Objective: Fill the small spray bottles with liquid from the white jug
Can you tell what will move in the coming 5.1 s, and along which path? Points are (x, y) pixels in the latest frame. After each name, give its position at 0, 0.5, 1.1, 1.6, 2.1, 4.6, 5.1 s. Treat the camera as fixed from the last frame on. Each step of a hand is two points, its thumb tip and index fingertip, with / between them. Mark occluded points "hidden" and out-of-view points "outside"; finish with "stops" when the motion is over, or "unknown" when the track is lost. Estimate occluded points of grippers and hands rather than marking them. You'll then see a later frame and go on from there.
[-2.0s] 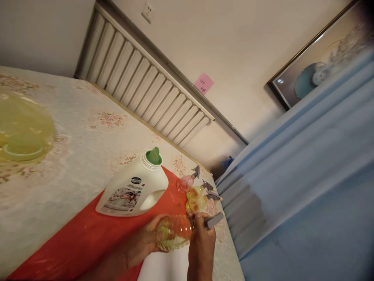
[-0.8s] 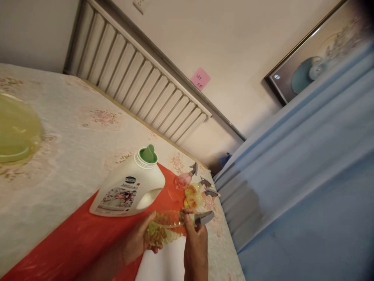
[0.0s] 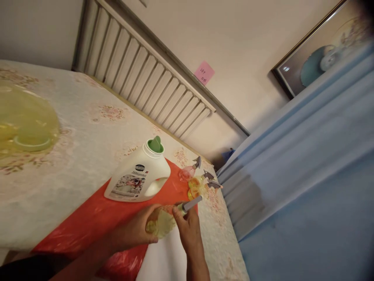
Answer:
clear yellow ribbed spray bottle: (161, 222) (154, 219) (159, 216) stops
grey trigger spray head with tube: (189, 205) (172, 204) (181, 202) (211, 198) (218, 201) (175, 207) (167, 205)
left hand: (156, 240)/(166, 210) (152, 233)/(161, 205) (159, 227)/(164, 206) (159, 228)/(164, 207) (158, 227)/(164, 207) (157, 226)/(164, 203) (156, 229)/(165, 206)
right hand: (176, 207)/(175, 206) (160, 212)/(160, 207) (170, 208)/(173, 204) (198, 202)/(202, 195) (207, 206)/(211, 201) (179, 201)/(181, 199) (153, 181)/(155, 175)

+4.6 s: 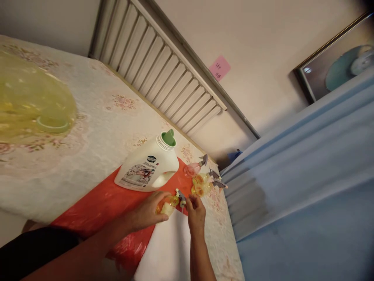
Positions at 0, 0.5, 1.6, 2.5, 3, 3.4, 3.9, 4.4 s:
white jug with green spout: (150, 166) (148, 166) (224, 228) (223, 253) (226, 253) (228, 252) (230, 252) (231, 251)
clear yellow ribbed spray bottle: (167, 205) (166, 206) (165, 207) (159, 210) stops
left hand: (164, 216)/(171, 195) (163, 218)/(172, 198) (164, 214)/(172, 193) (168, 209)/(174, 197) stops
right hand: (186, 195)/(187, 193) (162, 173)/(165, 167) (238, 215)/(238, 217) (237, 243)/(223, 222) (237, 239)/(223, 219) (237, 236)/(223, 216) (237, 234)/(223, 215) (237, 232)/(223, 214)

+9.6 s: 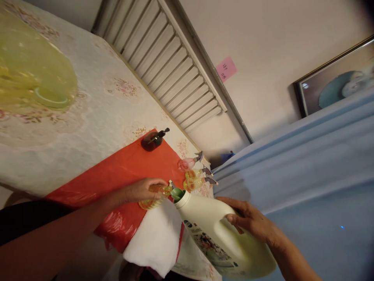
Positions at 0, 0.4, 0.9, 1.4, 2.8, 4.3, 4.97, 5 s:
white jug with green spout: (220, 232) (220, 232) (220, 231) (219, 232) (219, 231) (208, 233) (194, 166) (193, 163)
right hand: (225, 216)/(214, 202) (225, 216)/(214, 202) (225, 216)/(214, 202) (225, 216)/(214, 202) (225, 215)/(214, 200) (218, 227)/(210, 208) (212, 170)/(213, 162) (210, 167)/(211, 159)

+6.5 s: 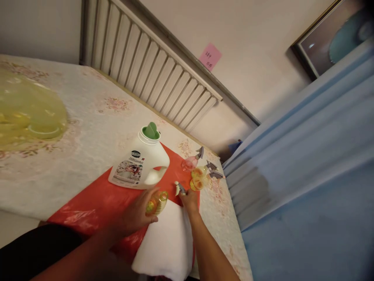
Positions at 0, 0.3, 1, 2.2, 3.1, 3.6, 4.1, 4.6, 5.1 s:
clear yellow ribbed spray bottle: (156, 204) (155, 203) (156, 201) (154, 200) (149, 212) (149, 213) (148, 213) (148, 213) (146, 216)
grey trigger spray head with tube: (181, 190) (198, 200) (199, 220) (197, 221) (196, 223) (209, 223) (246, 210) (184, 208) (168, 213)
left hand: (154, 216)/(158, 189) (156, 212)/(155, 190) (161, 209)/(156, 189) (161, 204)/(155, 188) (155, 223)/(148, 200) (153, 223)/(148, 199) (151, 225)/(147, 200) stops
right hand: (180, 192)/(181, 194) (194, 202)/(192, 206) (194, 221)/(188, 223) (192, 222)/(187, 225) (191, 222)/(186, 226) (198, 224)/(195, 222) (217, 194)/(213, 182) (170, 203)/(171, 192) (160, 212)/(157, 206)

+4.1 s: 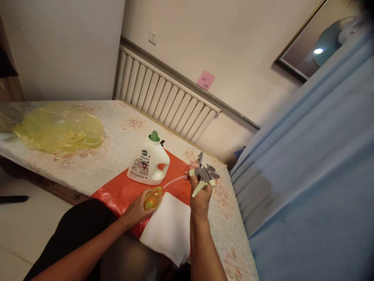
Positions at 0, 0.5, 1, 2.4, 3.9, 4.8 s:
grey trigger spray head with tube: (203, 176) (172, 183) (163, 188) (162, 189) (161, 186) (162, 183)
right hand: (193, 173)/(193, 167) (165, 184)/(167, 178) (159, 192)/(157, 187) (160, 194)/(156, 186) (156, 192)/(161, 181) (158, 191)/(157, 189)

